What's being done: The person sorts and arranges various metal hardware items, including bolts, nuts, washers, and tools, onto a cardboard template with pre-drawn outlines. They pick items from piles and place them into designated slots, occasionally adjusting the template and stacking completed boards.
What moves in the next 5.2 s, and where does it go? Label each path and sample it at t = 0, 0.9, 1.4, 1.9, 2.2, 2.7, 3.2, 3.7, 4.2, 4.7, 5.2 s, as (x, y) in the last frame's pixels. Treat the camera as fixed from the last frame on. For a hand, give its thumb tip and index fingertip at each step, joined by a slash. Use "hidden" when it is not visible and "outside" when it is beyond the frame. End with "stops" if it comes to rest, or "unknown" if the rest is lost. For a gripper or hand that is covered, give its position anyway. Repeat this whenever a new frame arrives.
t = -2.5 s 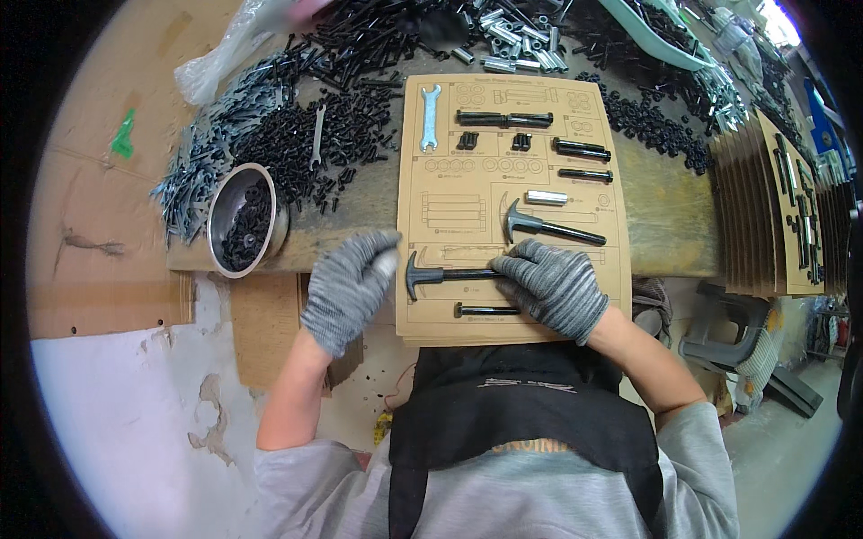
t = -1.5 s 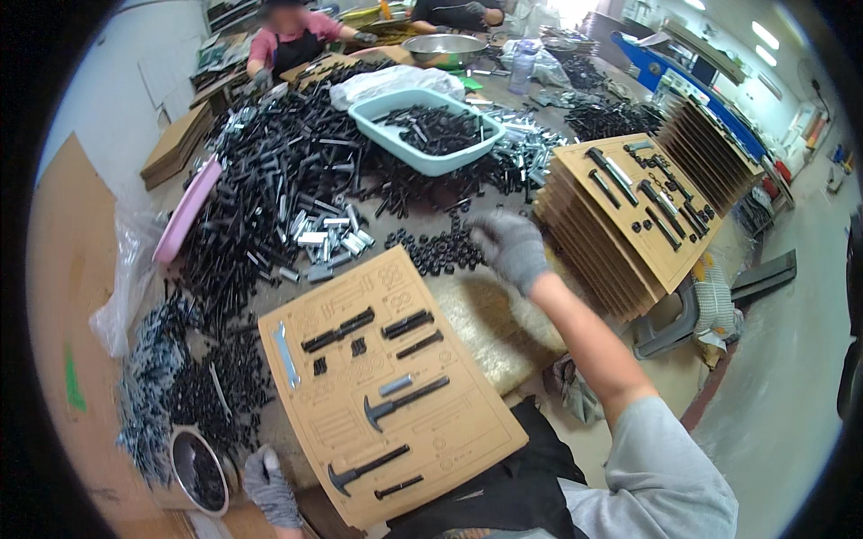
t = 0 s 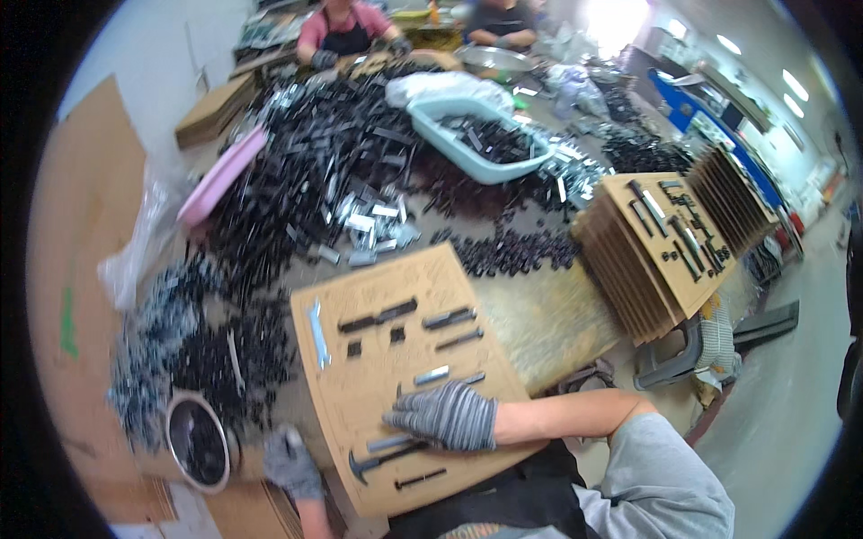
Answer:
left hand: (291, 436)/(287, 430) (289, 430)/(284, 428) (341, 441)/(332, 430) (380, 444)/(372, 430) (366, 474)/(353, 457) (229, 439)/(217, 426) (212, 436)/(209, 430) (221, 439)/(204, 418) (184, 404)/(185, 402) (347, 293)/(340, 294) (333, 290)/(332, 289)
right hand: (416, 414)/(397, 399) (489, 207)/(493, 198) (499, 408)/(495, 395) (497, 410)/(492, 392) (447, 444)/(444, 430) (457, 411)/(451, 389) (475, 372)/(470, 363) (471, 380)/(466, 372) (475, 383)/(470, 376) (469, 348)/(467, 338) (381, 294)/(374, 287)

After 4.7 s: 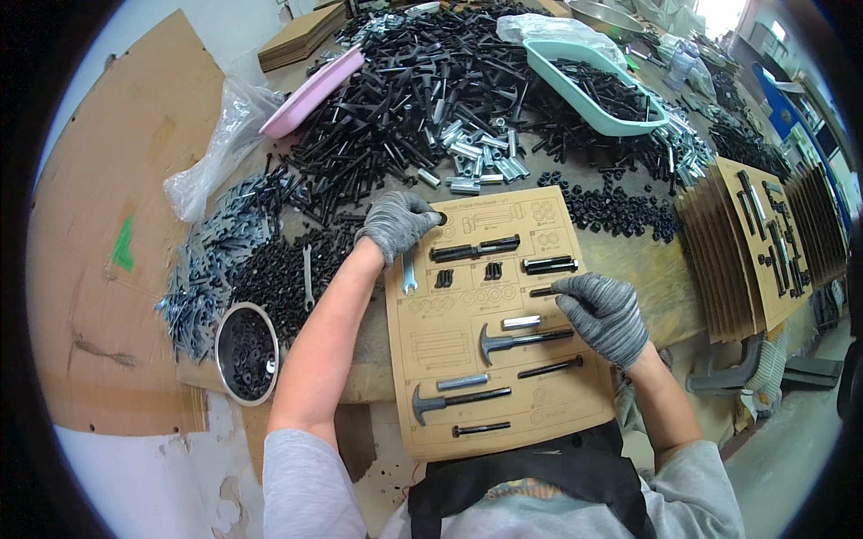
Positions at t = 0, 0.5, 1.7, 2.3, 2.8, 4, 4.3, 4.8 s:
left hand: (437, 222)/(428, 223) (421, 217)/(419, 216) (433, 232)/(433, 220) (435, 231)/(429, 223) (475, 288)/(467, 274) (433, 307)/(430, 304) (479, 297)/(477, 283) (228, 341)/(223, 329)
right hand: (561, 300)/(560, 289) (474, 228)/(467, 219) (457, 232)/(458, 227) (461, 213)/(462, 209) (538, 239)/(535, 232) (501, 312)/(501, 292) (518, 312)/(518, 293) (502, 322)/(499, 293)

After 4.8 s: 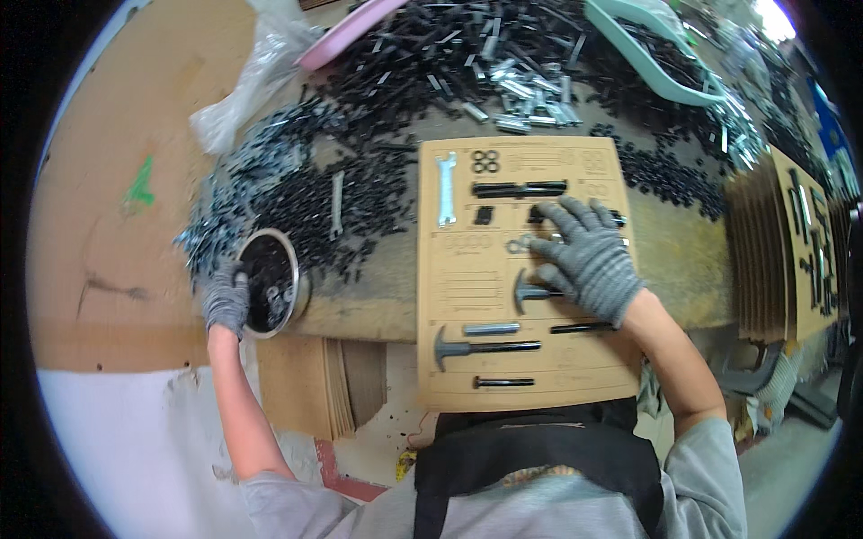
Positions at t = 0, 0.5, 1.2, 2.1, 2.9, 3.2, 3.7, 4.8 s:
pair of dark washers: (520, 245) (525, 242) (539, 237) hidden hidden hidden (546, 239) (546, 239)
pair of dark washers: hidden hidden (501, 242) (523, 241) hidden hidden (514, 239) (514, 239)
left hand: (245, 273)/(241, 261) (266, 279)/(263, 274) (497, 238)/(490, 236) (507, 261)/(508, 243) (525, 264)/(524, 247) (580, 238)/(581, 219) (654, 263)/(655, 228) (655, 257)/(655, 242)
right hand: (539, 270)/(538, 239) (559, 264)/(554, 237) (531, 271)/(528, 243) (547, 262)/(543, 235) (567, 258)/(564, 231) (657, 195)/(659, 167) (665, 277)/(669, 246) (682, 286)/(688, 278)

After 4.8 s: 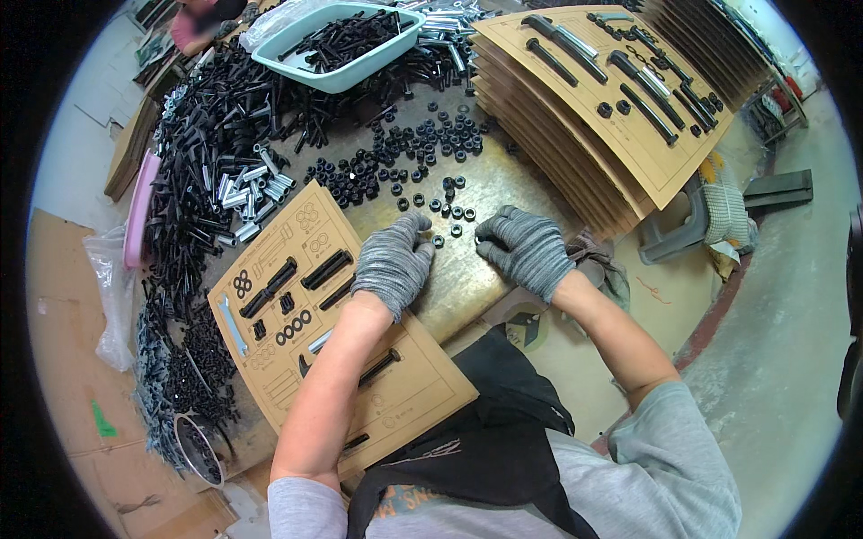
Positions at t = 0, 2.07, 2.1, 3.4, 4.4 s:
bunch of black nuts: (426, 232) (305, 212) (305, 212) (300, 220) (300, 220)
pair of black nuts: hidden hidden hidden (466, 209) (311, 249)
left hand: (429, 246)/(422, 229) (306, 217)/(301, 196) (317, 216)/(314, 194) (446, 224)/(448, 215) (381, 272)/(388, 256)
right hand: (481, 248)/(485, 234) (430, 206)/(427, 192) (446, 200)/(445, 187) (471, 215)/(475, 203) (405, 241)/(395, 222)

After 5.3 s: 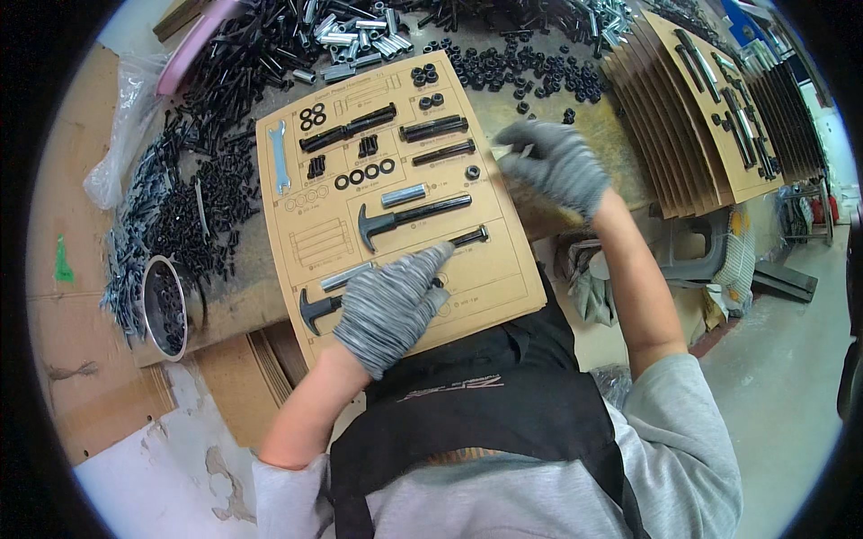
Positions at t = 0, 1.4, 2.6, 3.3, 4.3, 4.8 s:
bunch of black nuts: hidden hidden hidden (259, 193) (278, 181) (278, 181)
left hand: (447, 292)/(442, 248) (517, 134)/(508, 118) (557, 134)/(550, 121) (296, 201)/(293, 188) (272, 290)/(266, 286) (325, 379)/(321, 379)
right hand: (511, 156)/(508, 139) (573, 138)/(575, 110) (574, 115)/(575, 108) (378, 172)/(377, 159) (458, 57)/(461, 52) (452, 56)/(451, 55)

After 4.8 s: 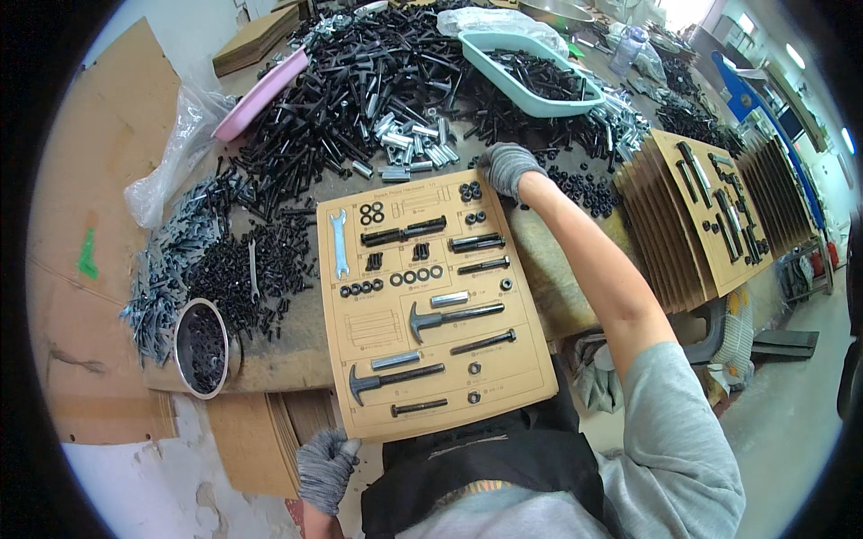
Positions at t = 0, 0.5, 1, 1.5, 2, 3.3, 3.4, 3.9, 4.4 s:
cardboard template: (429, 305) (435, 297) (435, 290) (442, 275) (500, 211) (702, 196) (701, 200) (708, 204) (708, 204)
left hand: (356, 442)/(351, 442) (339, 425)/(342, 420) (328, 400)/(332, 390) (329, 374)/(327, 357) (299, 290)/(309, 256) (631, 107)/(631, 106) (631, 110)/(631, 109) (611, 118)/(611, 120) (288, 303)/(296, 294)
right hand: (490, 170)/(488, 167) (501, 183)/(503, 177) (514, 205)/(509, 198) (524, 214)/(520, 207) (611, 169)/(606, 162) (765, 244)/(764, 243) (763, 246)/(762, 247) (771, 268)/(767, 275) (586, 200)/(580, 191)

